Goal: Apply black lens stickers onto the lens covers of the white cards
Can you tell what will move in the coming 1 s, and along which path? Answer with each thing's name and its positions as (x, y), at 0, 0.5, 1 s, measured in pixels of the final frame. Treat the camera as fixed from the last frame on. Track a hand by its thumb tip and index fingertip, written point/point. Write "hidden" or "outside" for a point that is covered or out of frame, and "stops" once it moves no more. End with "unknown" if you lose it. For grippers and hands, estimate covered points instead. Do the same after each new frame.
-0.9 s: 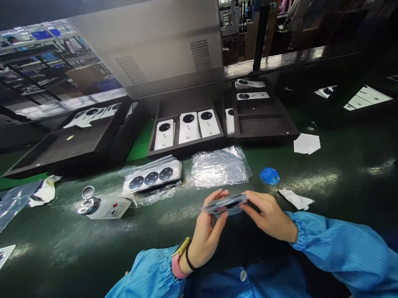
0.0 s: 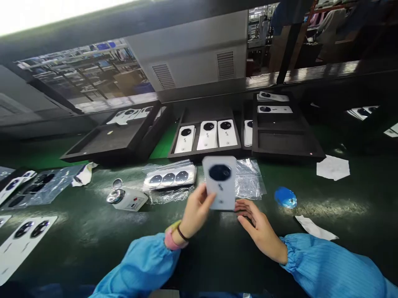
stack of white cards with black lens covers: (220, 184) (201, 155) (190, 138)
right hand: (237, 215)/(233, 205) (243, 226)/(233, 218) (243, 227)/(233, 221)

